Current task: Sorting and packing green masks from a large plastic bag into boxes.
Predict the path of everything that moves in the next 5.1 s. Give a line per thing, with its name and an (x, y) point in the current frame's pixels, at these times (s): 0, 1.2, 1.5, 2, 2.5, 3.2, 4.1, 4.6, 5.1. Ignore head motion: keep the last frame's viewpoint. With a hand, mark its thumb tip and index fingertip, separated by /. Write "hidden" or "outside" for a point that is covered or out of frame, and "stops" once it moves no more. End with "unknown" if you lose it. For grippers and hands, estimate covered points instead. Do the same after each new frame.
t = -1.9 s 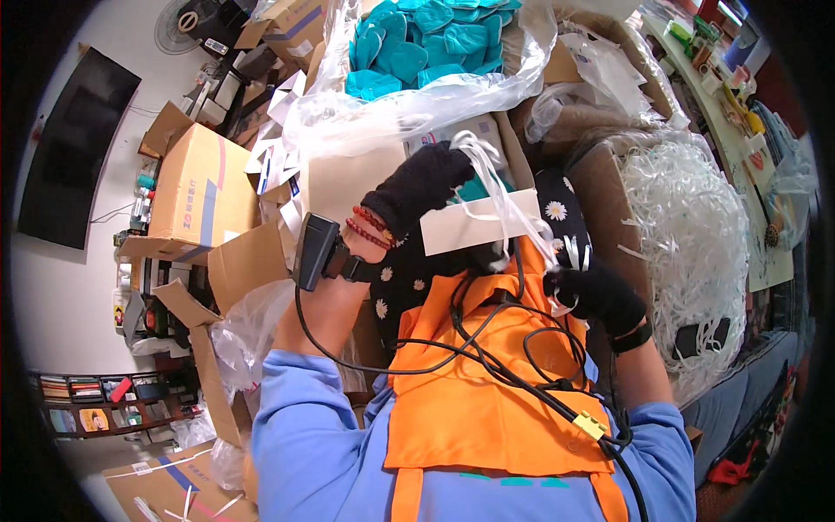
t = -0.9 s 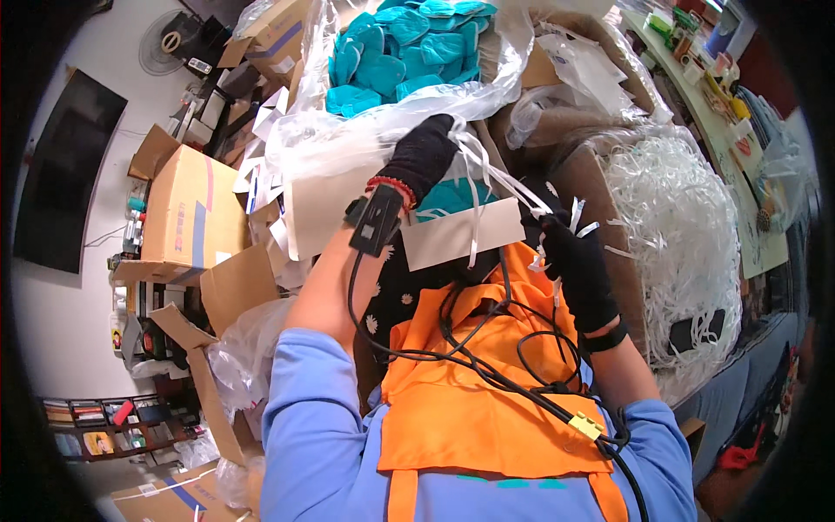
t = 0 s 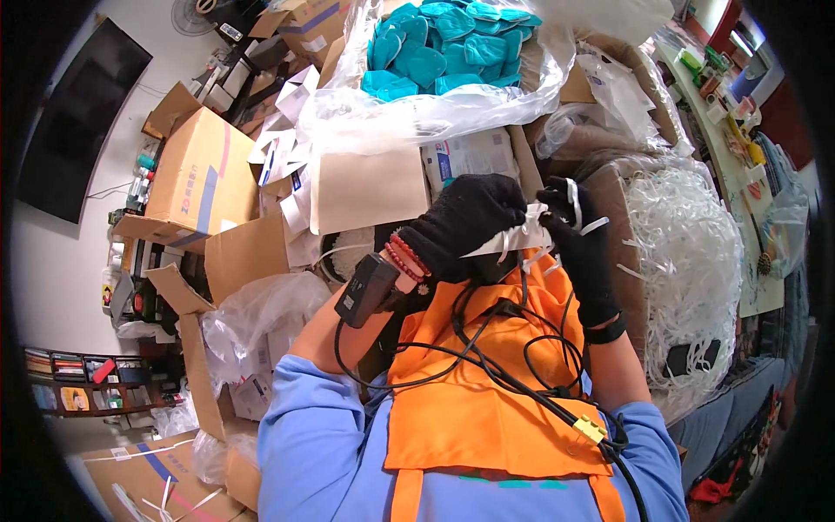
bunch of white elastic straps: (535, 227) (590, 194) (604, 187) (636, 189) (620, 192) (606, 212) (550, 280) (583, 284) (573, 272)
left hand: (516, 216)/(516, 207) (529, 189)/(539, 188) (547, 162)/(557, 196) (558, 192)/(570, 190) (620, 250)/(624, 247) (581, 243)/(581, 252) (490, 273)/(486, 268) (311, 245)/(310, 241) (332, 226)/(337, 222)
right hand: (547, 217)/(553, 184) (630, 178)/(634, 142) (648, 162)/(647, 131) (682, 141)/(672, 132) (655, 167)/(655, 134) (650, 172)/(617, 159) (566, 284)/(565, 299) (581, 287)/(582, 267) (525, 253)/(518, 240)

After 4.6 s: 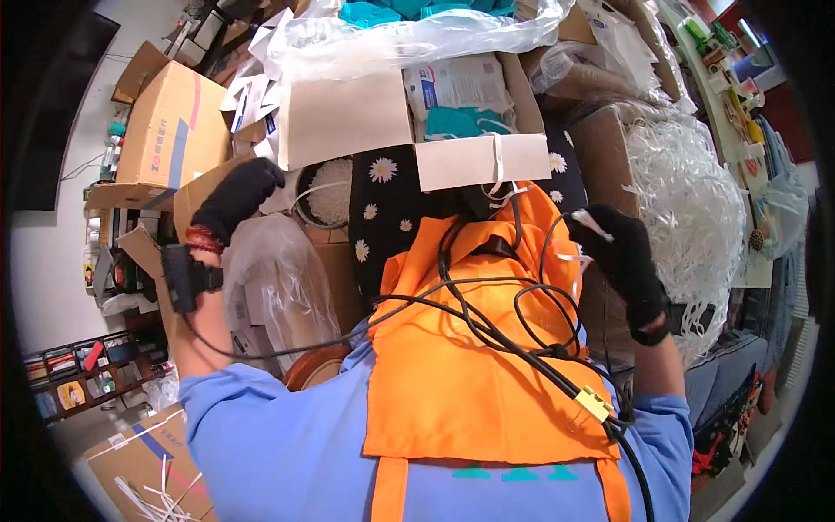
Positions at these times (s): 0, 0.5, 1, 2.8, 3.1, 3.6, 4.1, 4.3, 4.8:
bunch of white elastic straps: (584, 228) (573, 215) (562, 203) (581, 224) (611, 236) (788, 199) hidden hidden hidden
left hand: (283, 184)/(282, 180) (308, 164)/(313, 160) (296, 168)/(299, 159) (532, 217)/(530, 221) (510, 217)/(501, 226) (320, 197)/(318, 197) (308, 179)/(300, 172) (286, 173)/(277, 179) (440, 111)/(440, 95)
right hand: (582, 232)/(583, 209) (519, 190)/(512, 176) (564, 210)/(560, 201) (598, 216)/(588, 207) (631, 245)/(637, 224) (777, 189)/(773, 189) (776, 198)/(780, 183) (731, 160)/(734, 153) (482, 145)/(477, 91)

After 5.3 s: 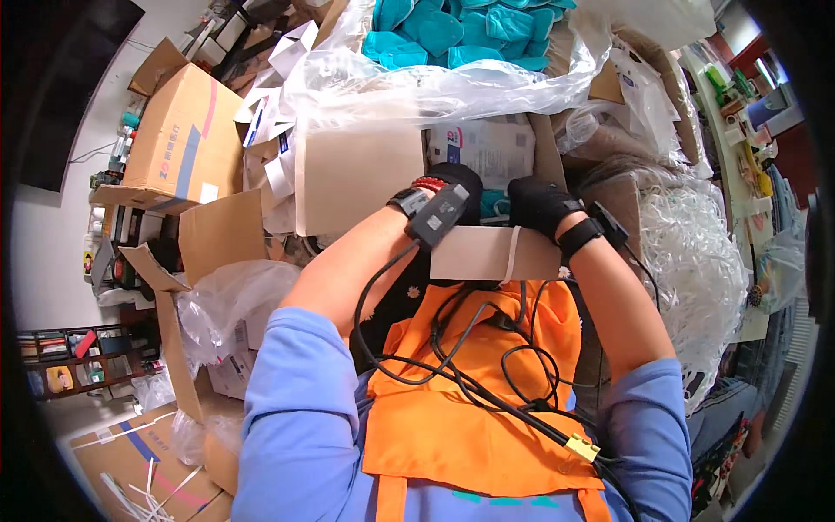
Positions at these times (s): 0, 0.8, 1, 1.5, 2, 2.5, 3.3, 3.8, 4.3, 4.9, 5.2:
stack of teal masks: (492, 205) (526, 161) (513, 146) (531, 141) (565, 170) (556, 180) (539, 170) (542, 181) (540, 195) (591, 258) (633, 255)
bunch of white elastic straps: hidden (667, 251) (741, 276) hidden hidden hidden hidden hidden hidden hidden hidden
bunch of white elastic straps: hidden hidden hidden hidden hidden hidden (531, 239) (523, 259) (527, 263) (560, 226) (575, 209)
left hand: (472, 218)/(463, 200) (503, 166)/(506, 147) (500, 156)/(492, 138) (509, 144)/(497, 112) (535, 150)/(539, 134) (526, 145)/(530, 135) (543, 191)/(548, 181) (524, 210)/(541, 202) (534, 213)/(537, 201) (573, 288)/(583, 279) (591, 247)/(612, 275)
right hand: (515, 212)/(517, 197) (701, 237)/(689, 220) (757, 264)/(753, 243) (760, 284)/(773, 260) (615, 196)/(600, 190) (571, 224)/(572, 198) (558, 238)/(554, 222) (562, 242)/(559, 225) (551, 253)/(545, 240) (707, 233)/(710, 217) (601, 246)/(580, 221)

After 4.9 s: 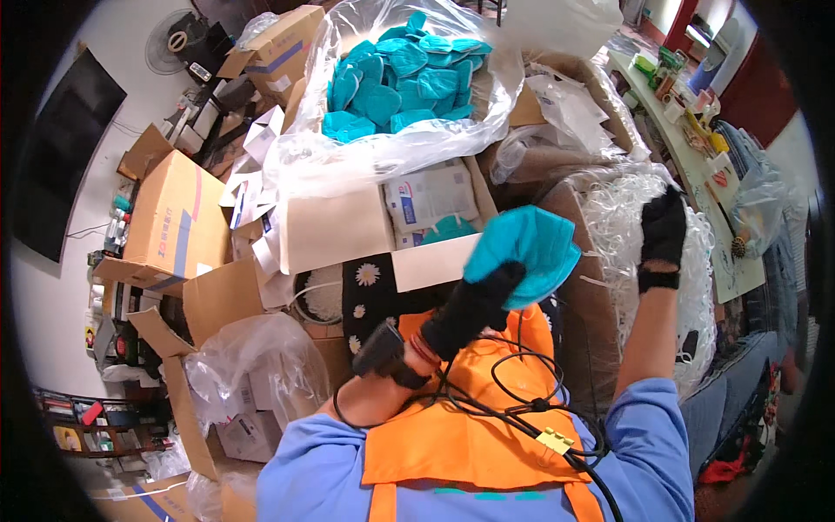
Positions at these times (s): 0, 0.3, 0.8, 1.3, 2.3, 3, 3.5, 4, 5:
stack of teal masks: (524, 253) (553, 235) (491, 218) (464, 203) (474, 215) (462, 223) (413, 100) hidden hidden
bunch of white elastic straps: (494, 237) (504, 220) (536, 205) (540, 218) hidden hidden (548, 248) (541, 230) (549, 234)
left hand: (512, 280)/(523, 272) (512, 239)/(535, 254) (491, 255)/(490, 218) (471, 212)/(470, 215) (479, 244)/(477, 229) (480, 254)/(472, 229) (445, 87)/(468, 102) (516, 257)/(532, 249) (535, 256)/(551, 254)
right hand: (643, 200)/(643, 185) (533, 242)/(514, 229) (534, 209)/(523, 220) (517, 233)/(510, 232) (478, 263)/(477, 239) (658, 221)/(666, 201) (554, 233)/(542, 242) (563, 212)/(567, 177) (590, 211)/(579, 189)

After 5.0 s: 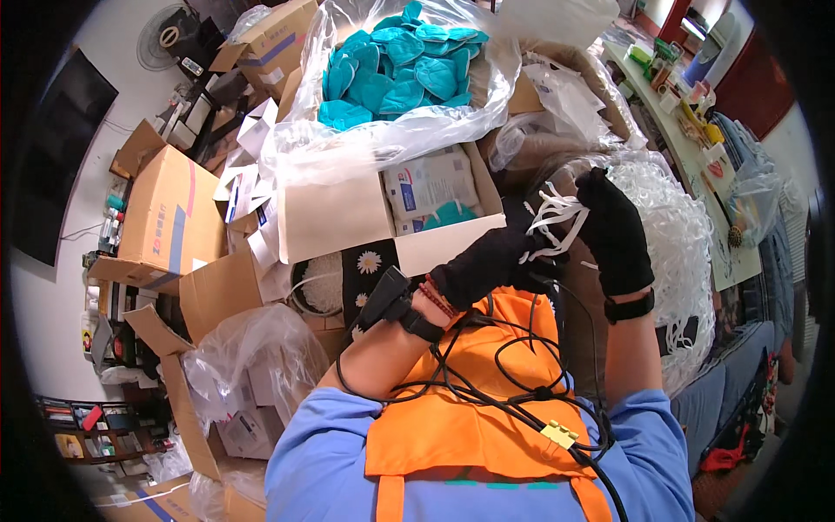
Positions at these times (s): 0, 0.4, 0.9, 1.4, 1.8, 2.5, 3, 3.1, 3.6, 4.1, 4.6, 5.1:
bunch of white elastic straps: (556, 219) (555, 222) (564, 232) (503, 235) (475, 200) (501, 230) (497, 238) (498, 248) (504, 291) (503, 303) stops
left hand: (542, 241)/(558, 239) (545, 236)/(558, 246) (549, 268)/(539, 280) (487, 253)/(491, 261) (474, 213)/(474, 199) (520, 278)/(522, 246) (525, 285)/(538, 274) (515, 294)/(523, 288) (497, 299)/(503, 295) (498, 292)/(490, 314) (505, 300)/(501, 303) (491, 308)/(496, 305)
right hand: (596, 197)/(584, 175) (598, 188)/(586, 179) (583, 214)/(583, 187) (628, 224)/(624, 198) (594, 228)/(595, 197) (554, 243)/(555, 212) (512, 274)/(503, 241) (514, 280)/(503, 257) (512, 288)/(508, 265) (519, 299)/(516, 286) (498, 318)/(491, 288) (513, 315)/(506, 304)

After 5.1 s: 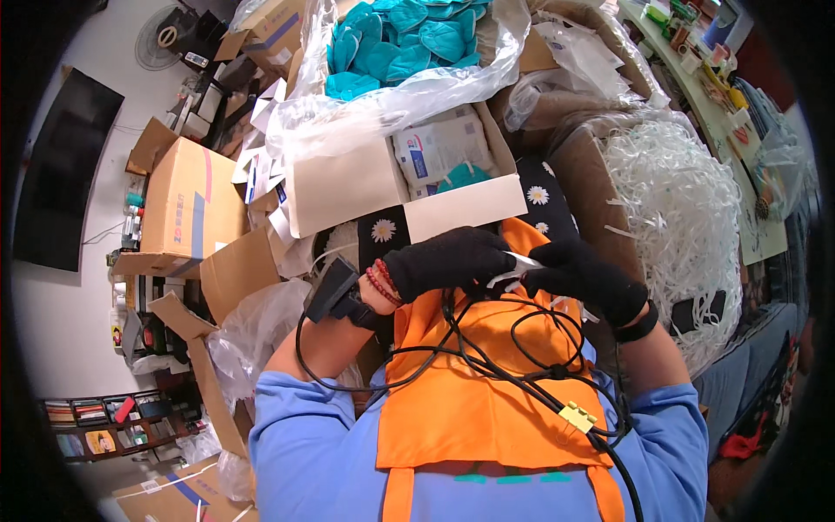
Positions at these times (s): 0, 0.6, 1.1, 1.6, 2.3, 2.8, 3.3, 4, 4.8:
bunch of white elastic straps: (517, 268) (521, 246) (527, 273) (521, 259) (618, 365) (751, 202) hidden hidden hidden
single teal mask: (465, 176) (465, 176) (465, 176) (465, 176) (465, 176) (465, 176) (465, 176) (465, 176) (449, 138)
left hand: (506, 275)/(513, 271) (519, 256)/(520, 255) (509, 272)/(511, 265) (513, 257)/(514, 239) (514, 382)/(514, 374) (348, 335)/(351, 319) (316, 223)/(310, 217) (434, 178)/(425, 171) (434, 151)/(433, 141)
right hand: (530, 283)/(524, 270) (528, 262)/(522, 255) (524, 298)/(522, 284) (512, 286)/(503, 279) (611, 390)/(581, 380) (669, 271)/(670, 235) (768, 151)/(784, 154) (668, 148)/(665, 143) (513, 210)/(505, 198)

